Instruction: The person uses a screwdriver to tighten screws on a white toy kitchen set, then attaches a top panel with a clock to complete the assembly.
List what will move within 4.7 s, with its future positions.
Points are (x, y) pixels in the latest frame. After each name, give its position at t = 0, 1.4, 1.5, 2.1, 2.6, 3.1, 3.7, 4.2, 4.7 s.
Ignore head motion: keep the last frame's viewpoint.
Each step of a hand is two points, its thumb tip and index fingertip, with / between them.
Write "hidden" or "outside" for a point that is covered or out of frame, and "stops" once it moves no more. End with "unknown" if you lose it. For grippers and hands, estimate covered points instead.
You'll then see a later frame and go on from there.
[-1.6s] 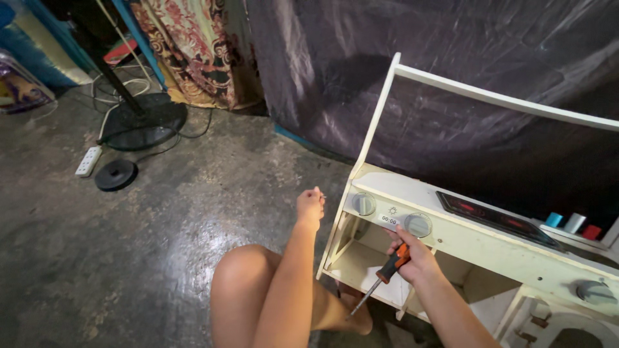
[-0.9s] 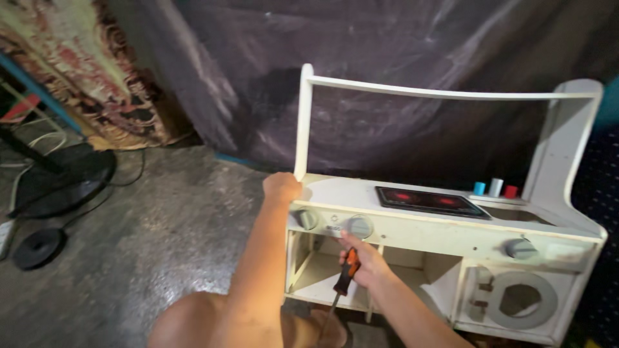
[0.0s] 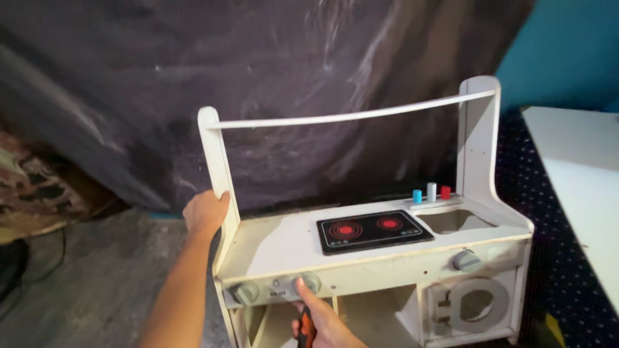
orange and black screwdriver: (306, 331) (310, 320) (307, 319) (315, 320) (321, 324) (348, 332) outside outside (327, 313)
white toy kitchen set: (372, 246) (368, 223) (364, 220) (365, 212) (365, 223) (362, 219) stops
toy oven door with window: (251, 324) hidden hidden hidden hidden (255, 291) (258, 303) (282, 303) (284, 302)
left hand: (228, 193)/(217, 199) (235, 173)/(225, 180) (232, 174)/(223, 181) (232, 186)/(223, 194) (220, 215)/(211, 229) (273, 306)/(265, 305) (256, 312)/(260, 304) (254, 330)/(263, 311) (254, 336)/(262, 312)
right hand: (298, 280)/(293, 284) (299, 279)/(300, 284) (296, 279)/(299, 283) (300, 283)/(302, 290) (301, 283)/(301, 292) (327, 302)/(323, 306) (328, 334)/(323, 338) (332, 331)/(330, 332) (314, 310)/(323, 310)

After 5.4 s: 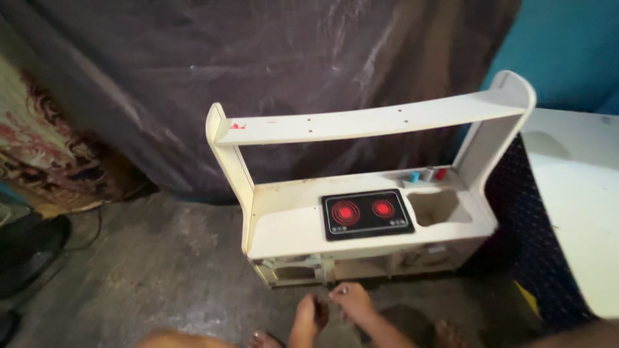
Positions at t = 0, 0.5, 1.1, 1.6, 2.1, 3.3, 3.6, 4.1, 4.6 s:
orange and black screwdriver: (343, 291) (358, 265) outside outside outside outside outside outside outside
white panel with clock: (578, 198) (578, 198) (578, 198) outside outside outside outside outside outside
small metal hardware piece: hidden hidden hidden (410, 260) hidden hidden (306, 220) stops
left hand: (317, 289)/(316, 295) (342, 264)/(348, 265) (393, 324)/(391, 320) (449, 288)/(438, 282) (495, 205)/(483, 188) outside outside (194, 1)/(192, 5) (209, 19)/(208, 23)
right hand: (332, 293)/(333, 294) (350, 275)/(352, 269) outside outside outside outside outside outside outside

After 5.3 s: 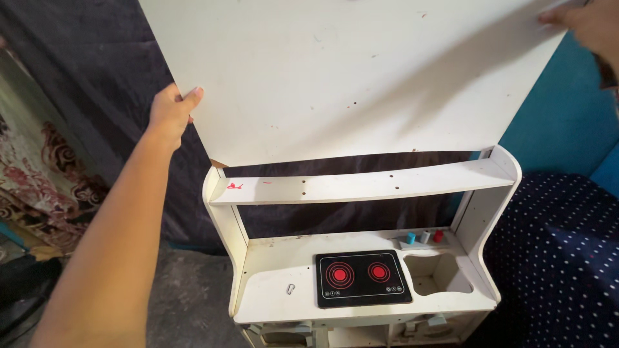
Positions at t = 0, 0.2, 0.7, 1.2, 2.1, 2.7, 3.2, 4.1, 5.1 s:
orange and black screwdriver: (608, 77) (605, 86) (604, 84) (597, 88) (565, 152) (559, 175) (554, 194) (547, 261) (486, 339)
white panel with clock: (348, 58) (345, 61) (347, 57) (351, 78) (357, 133) (356, 160) (357, 167) (362, 170) (366, 186)
left hand: (200, 91)/(200, 94) (199, 92)/(200, 95) (203, 89)/(199, 96) (211, 108)/(208, 110) (196, 99)/(199, 97) (216, 137)/(212, 138) (209, 187)/(204, 199) (215, 171)/(209, 182) (269, 300)/(253, 323)
right hand: (537, 18)/(541, 20) (537, 23)/(550, 24) (537, 24)/(561, 23) (529, 30)/(546, 35) (526, 88)/(532, 92) (513, 117)/(512, 116) (515, 161)/(528, 175) (528, 177)/(521, 194) (469, 283)/(505, 287)

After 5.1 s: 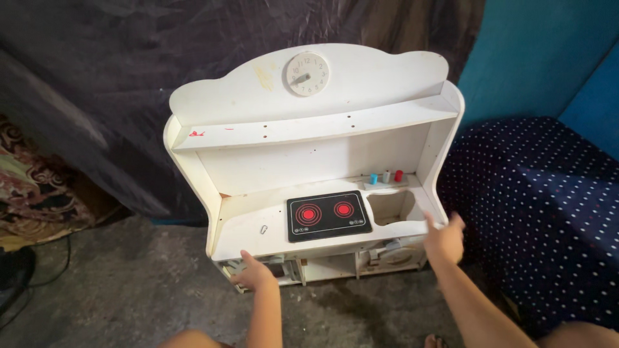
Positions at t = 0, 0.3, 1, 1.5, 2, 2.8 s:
orange and black screwdriver: (443, 260) (434, 278) (434, 273) (427, 270) (364, 316) outside
white panel with clock: (311, 118) (309, 119) (314, 110) (312, 108) (323, 129) (323, 129)
left hand: (245, 253)/(233, 277) (250, 257)/(227, 273) (250, 238)/(226, 251) (249, 239)/(223, 256) (369, 339)/(359, 319) outside
right hand: (425, 212)/(457, 213) (435, 220)/(428, 236) (433, 216)/(430, 231) (432, 210)/(426, 225) (356, 274)/(350, 275) outside

